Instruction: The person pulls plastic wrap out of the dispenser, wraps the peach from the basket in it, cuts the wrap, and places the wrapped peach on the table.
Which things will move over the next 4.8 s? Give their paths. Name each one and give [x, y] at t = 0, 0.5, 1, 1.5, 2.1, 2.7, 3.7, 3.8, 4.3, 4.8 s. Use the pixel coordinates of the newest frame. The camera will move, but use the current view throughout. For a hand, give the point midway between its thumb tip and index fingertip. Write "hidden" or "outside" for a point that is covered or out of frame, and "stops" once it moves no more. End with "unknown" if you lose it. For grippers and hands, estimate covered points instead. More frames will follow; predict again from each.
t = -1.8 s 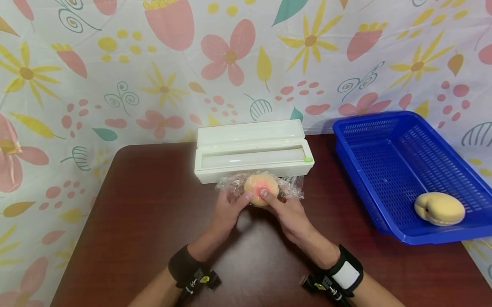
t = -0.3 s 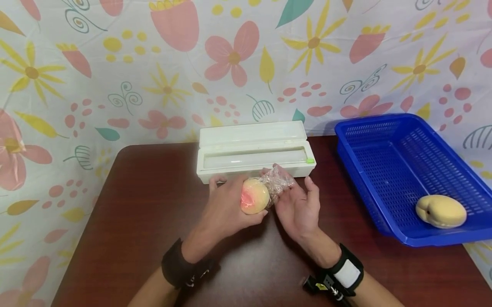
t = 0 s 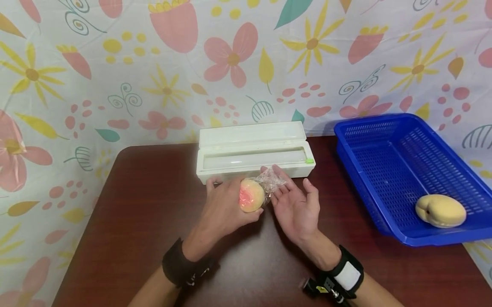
yellow-pink peach: [250, 195] [251, 196] [249, 200] [246, 204] [245, 204] [252, 198] [261, 196] [263, 192] [277, 182] [276, 183]
clear plastic wrap sheet: [262, 187] [258, 190] [249, 198] [245, 204] [244, 204] [254, 196] [261, 195] [254, 194] [262, 180] [263, 180]
left hand: [262, 196] [262, 202] [262, 201] [265, 204] [265, 202] [265, 199] [271, 192] [261, 180] [231, 169] [246, 178]
right hand: [296, 172] [286, 177] [258, 201] [250, 213] [251, 212] [275, 185] [271, 185] [274, 182] [294, 173] [295, 173]

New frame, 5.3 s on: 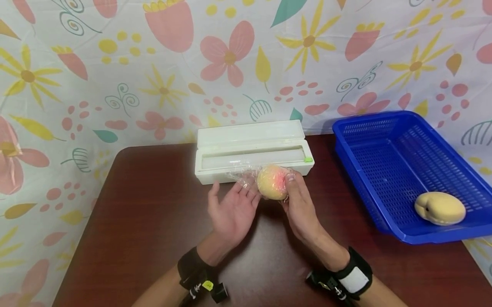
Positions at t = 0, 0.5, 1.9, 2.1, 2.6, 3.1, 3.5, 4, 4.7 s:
yellow-pink peach: [273, 182] [271, 183] [269, 187] [268, 187] [268, 188] [268, 189] [267, 190] stops
clear plastic wrap sheet: [260, 179] [260, 180] [260, 182] [260, 182] [261, 183] [262, 184] [262, 185] [265, 187] [267, 191]
left hand: [242, 176] [243, 175] [257, 185] [258, 187] [262, 189] [265, 190] [266, 192] [269, 192] [271, 195]
right hand: [291, 172] [289, 174] [283, 179] [283, 179] [282, 179] [282, 180] [281, 180] [281, 182] [280, 184]

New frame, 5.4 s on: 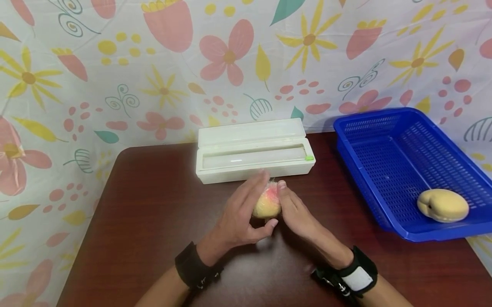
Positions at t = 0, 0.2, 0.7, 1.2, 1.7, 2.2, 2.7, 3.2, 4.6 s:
yellow-pink peach: [266, 202] [265, 209] [264, 212] [265, 213] [264, 211] [261, 206] [259, 204] stops
clear plastic wrap sheet: [267, 200] [265, 208] [264, 212] [265, 212] [264, 209] [261, 205] [259, 202] stops
left hand: [279, 200] [283, 205] [283, 208] [280, 204] [279, 202] [273, 194] [274, 198] [268, 205] [264, 207]
right hand: [281, 190] [279, 192] [278, 195] [278, 194] [279, 185] [275, 191] [275, 191] [272, 191] [268, 207]

